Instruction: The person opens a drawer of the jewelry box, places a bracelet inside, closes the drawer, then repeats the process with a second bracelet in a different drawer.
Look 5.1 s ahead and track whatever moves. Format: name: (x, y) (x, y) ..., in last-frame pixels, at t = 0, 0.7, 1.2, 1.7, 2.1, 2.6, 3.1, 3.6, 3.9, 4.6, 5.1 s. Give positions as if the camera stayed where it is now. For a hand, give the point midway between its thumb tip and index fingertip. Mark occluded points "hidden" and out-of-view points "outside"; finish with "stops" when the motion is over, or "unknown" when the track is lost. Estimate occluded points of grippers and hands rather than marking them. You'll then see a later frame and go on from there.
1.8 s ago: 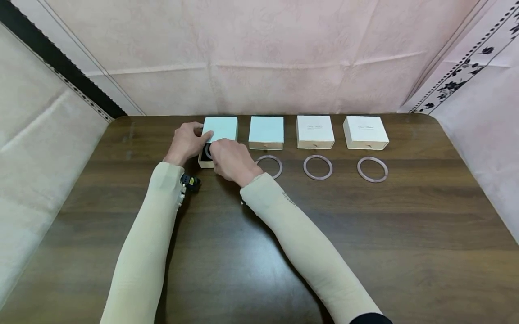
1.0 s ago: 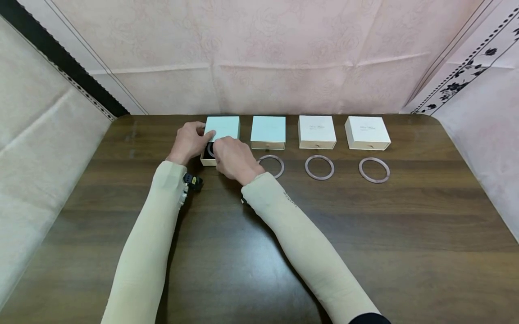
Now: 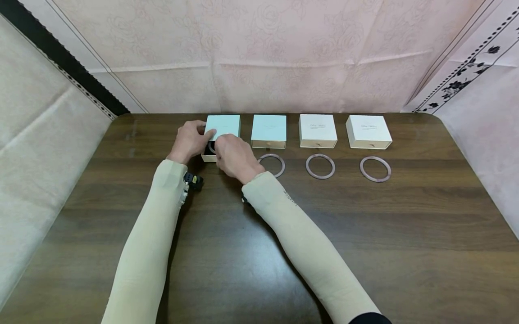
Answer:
right hand: (219, 161) (221, 158) (221, 158) (221, 157) (222, 157) (222, 156) (223, 153) stops

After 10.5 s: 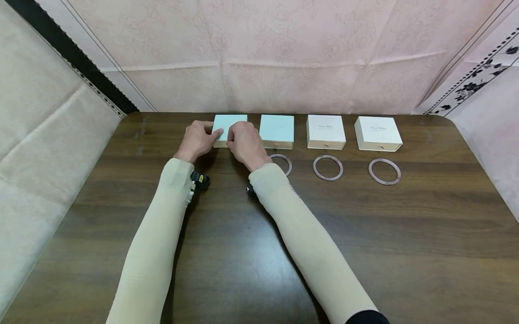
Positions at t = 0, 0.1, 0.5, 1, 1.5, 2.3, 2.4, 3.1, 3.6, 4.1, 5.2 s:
left hand: (220, 129) (220, 129) (218, 133) (220, 128) (217, 134) (221, 130) (219, 133) (213, 126) (220, 120) (236, 118) (254, 122)
right hand: (228, 143) (230, 140) (234, 140) (232, 140) (232, 141) (232, 141) (231, 141) (232, 142) (237, 140) (247, 139) (262, 139)

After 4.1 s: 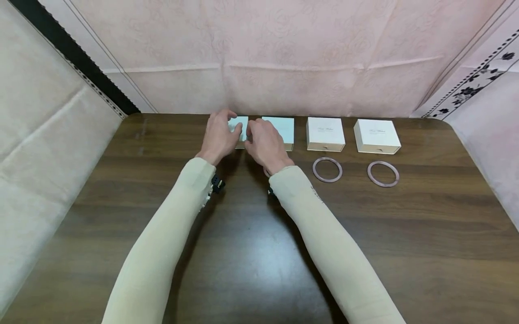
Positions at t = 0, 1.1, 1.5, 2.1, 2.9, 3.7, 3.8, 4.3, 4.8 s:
left hand: (237, 120) (254, 124) (261, 126) (267, 132) stops
right hand: (247, 140) (263, 141) (270, 145) (276, 149) stops

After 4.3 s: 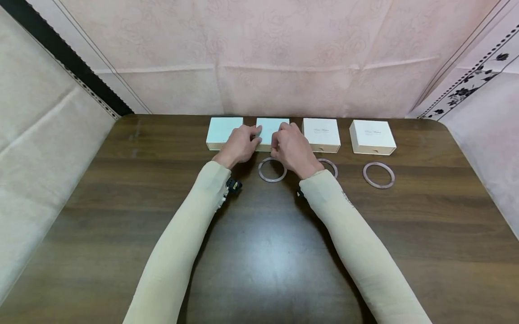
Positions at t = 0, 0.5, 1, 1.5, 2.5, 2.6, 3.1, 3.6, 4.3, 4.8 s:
left hand: (261, 132) (261, 134) (261, 136) (261, 132) (261, 135) (261, 139) (261, 132) (261, 131) (260, 131) (258, 143)

